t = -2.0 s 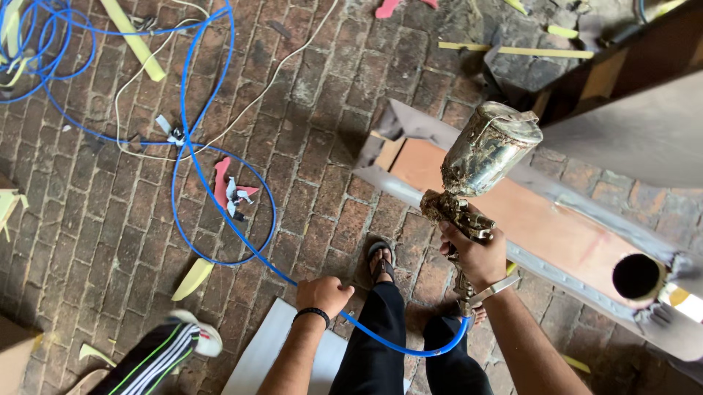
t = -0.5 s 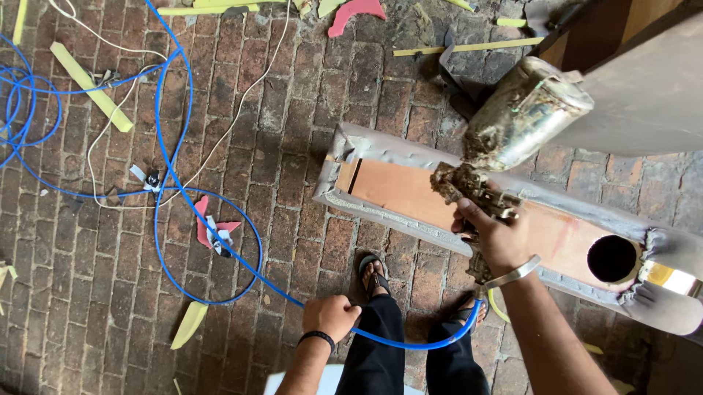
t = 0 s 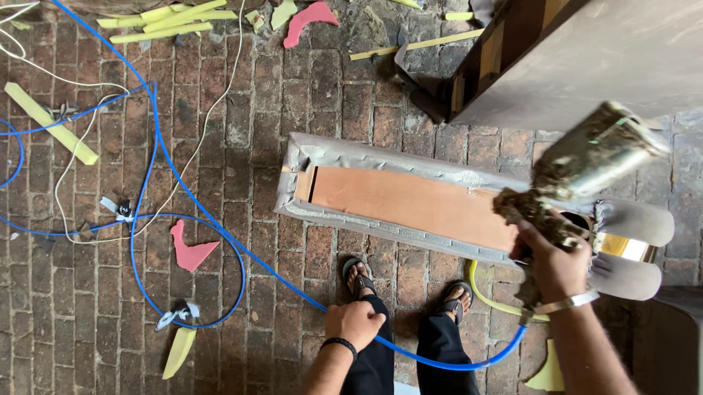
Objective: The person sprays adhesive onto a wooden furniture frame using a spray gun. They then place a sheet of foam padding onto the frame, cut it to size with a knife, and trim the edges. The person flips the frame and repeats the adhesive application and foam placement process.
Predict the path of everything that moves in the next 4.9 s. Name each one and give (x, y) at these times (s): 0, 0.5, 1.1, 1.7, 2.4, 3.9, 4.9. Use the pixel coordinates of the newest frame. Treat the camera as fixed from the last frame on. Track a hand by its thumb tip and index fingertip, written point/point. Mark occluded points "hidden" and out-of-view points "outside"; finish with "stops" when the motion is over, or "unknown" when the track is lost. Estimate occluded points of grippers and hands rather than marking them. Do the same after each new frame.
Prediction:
metal spray gun: (555, 203) (410, 157) (447, 191) (579, 220) (684, 258) (530, 153) (668, 214)
blue air hose: (324, 308) (281, 316) (306, 331) (358, 332) (402, 350) (336, 335) (405, 336)
left hand: (384, 316)/(373, 323) (340, 309)/(331, 316) (366, 330)/(356, 336) (427, 360)/(414, 351) (484, 390)/(470, 381) (415, 336)/(401, 335) (483, 363)/(467, 355)
right hand: (522, 224)/(527, 215) (389, 202)/(400, 176) (429, 232)/(432, 217) (543, 267)/(543, 246) (650, 310)/(645, 285) (509, 180)/(507, 179) (629, 243)/(624, 243)

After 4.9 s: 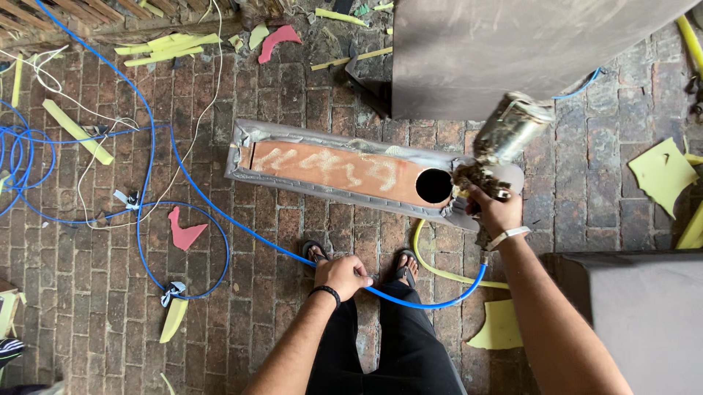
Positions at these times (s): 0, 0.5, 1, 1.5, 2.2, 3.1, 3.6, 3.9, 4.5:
metal spray gun: (497, 165) (494, 195) (493, 196) (509, 188) (447, 168) (316, 131) (291, 123) (273, 104) outside
blue air hose: (312, 263) (324, 279) (325, 280) (323, 279) (288, 286) (210, 273) (166, 243) (141, 213) (77, 99)
left hand: (370, 283)/(360, 279) (382, 306)/(373, 300) (381, 307)/(372, 301) (381, 302)/(371, 299) (348, 299)/(339, 294) (271, 281)/(264, 274) (225, 256)/(220, 249) (203, 233)/(198, 226) (150, 122)/(149, 125)
right hand: (472, 188)/(474, 190) (478, 224)/(481, 225) (476, 224)/(479, 227) (488, 210)/(492, 209) (432, 198)/(438, 199) (312, 169)/(316, 164) (282, 157)/(294, 150) (266, 142)/(277, 141) outside

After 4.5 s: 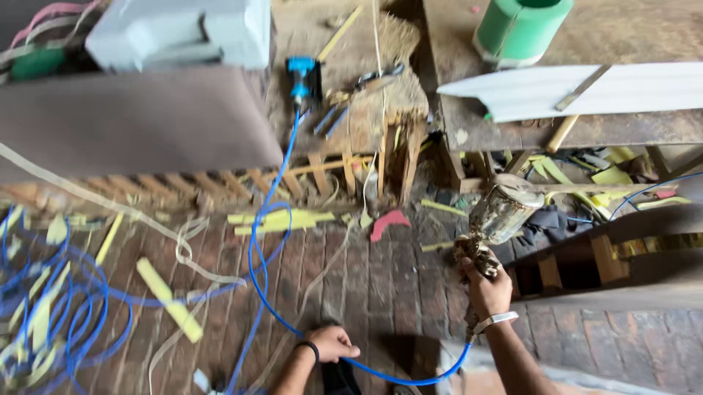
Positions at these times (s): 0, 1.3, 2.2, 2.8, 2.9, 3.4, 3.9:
metal spray gun: (491, 230) (423, 77) stops
blue air hose: (299, 334) (423, 187) stops
long white foam sheet: (582, 90) (582, 90) (636, 76) (563, 171) (577, 191) (540, 367) outside
long flat knife blade: (583, 87) (583, 87) (658, 125) (609, 191) (588, 233) outside outside
left hand: (358, 354)/(347, 351) (383, 181)/(384, 180) (490, 134)/(503, 129) (399, 194)/(413, 186) (397, 204)/(415, 195) (420, 331)/(442, 334) outside
right hand: (468, 261)/(475, 249) (451, 103)/(464, 97) (581, 153)/(582, 153) (521, 199)/(533, 202) (497, 223)/(517, 228) (461, 391)/(469, 379) outside

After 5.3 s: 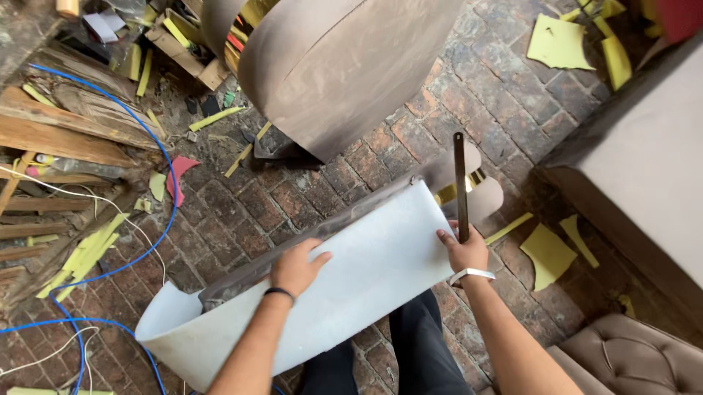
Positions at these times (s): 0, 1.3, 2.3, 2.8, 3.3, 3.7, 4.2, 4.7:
long white foam sheet: (319, 291) (336, 256) (321, 261) (309, 266) (305, 273) (303, 274) (301, 274) (282, 276)
long flat knife blade: (461, 189) (448, 177) (390, 161) (330, 181) (333, 183) (321, 193) (309, 202) (273, 210)
left hand: (329, 256)/(319, 243) (365, 222)/(353, 209) (330, 238)/(321, 229) (331, 235)/(317, 223) (299, 252)/(294, 250) (296, 266)/(278, 265) (290, 256)/(282, 251) (243, 281)/(235, 274)
right hand: (439, 232)/(451, 224) (443, 221)/(451, 217) (412, 192)/(417, 169) (340, 226)/(345, 236) (346, 220)/(353, 230) (333, 235)/(338, 243) (322, 238)/(331, 243) (294, 250)/(302, 260)

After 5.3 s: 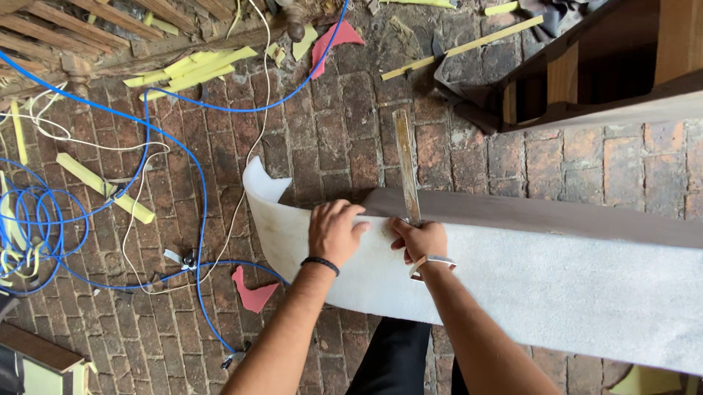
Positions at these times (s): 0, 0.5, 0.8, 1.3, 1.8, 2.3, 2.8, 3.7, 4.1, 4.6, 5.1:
long white foam sheet: (478, 280) (474, 274) (471, 274) (446, 266) (452, 271) (457, 269) (464, 273) (520, 286) stops
long flat knife blade: (406, 168) (408, 164) (402, 168) (364, 236) (368, 211) (366, 212) (365, 252) (352, 309) (350, 331) (566, 389) (593, 350)
pointed white foam offcut: hidden hidden hidden hidden hidden hidden hidden (259, 220) (248, 196) hidden hidden
left hand: (367, 224)/(361, 208) (359, 222)/(349, 211) (364, 225)/(353, 213) (364, 231)/(352, 216) (365, 232)/(352, 220) (363, 230)/(351, 219) (361, 227)/(350, 217) (315, 207)/(304, 198) (332, 205)/(331, 170) (519, 331)/(553, 301) (631, 353)/(682, 343)
right hand: (394, 219)/(395, 234) (396, 216)/(401, 233) (402, 244)/(412, 225) (376, 283)/(384, 262) (373, 238)/(378, 229) (372, 242)/(376, 232) (368, 286)/(376, 273) (354, 341)/(358, 330) (385, 394)/outside (488, 378)/(490, 373) (577, 321)/(570, 300)

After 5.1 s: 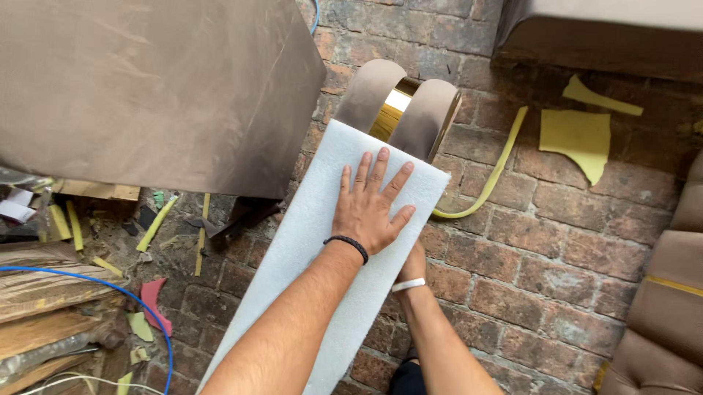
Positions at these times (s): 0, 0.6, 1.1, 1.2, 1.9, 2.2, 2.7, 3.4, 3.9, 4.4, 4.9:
long flat knife blade: (449, 216) (420, 167) (390, 224) (384, 235) (343, 313) (325, 340) outside (381, 392) (454, 364) (524, 165) (402, 88)
narrow white foam strip: hidden hidden hidden hidden hidden hidden (380, 273) (382, 340) stops
left hand: (411, 210)/(409, 165) (410, 209)/(403, 161) (369, 292)/(354, 245) (354, 315)/(341, 268) (312, 393)/(298, 346) outside/(277, 380) outside/(252, 362) outside/(278, 362) (334, 345)/(320, 297) (398, 182)/(377, 143) (378, 168)/(341, 130)
right hand: (405, 224)/(392, 217) (385, 258)/(373, 258) (346, 328)/(341, 321) (355, 313)/(346, 309) outside outside outside outside outside (527, 263)/(520, 264) (411, 159)/(427, 159)

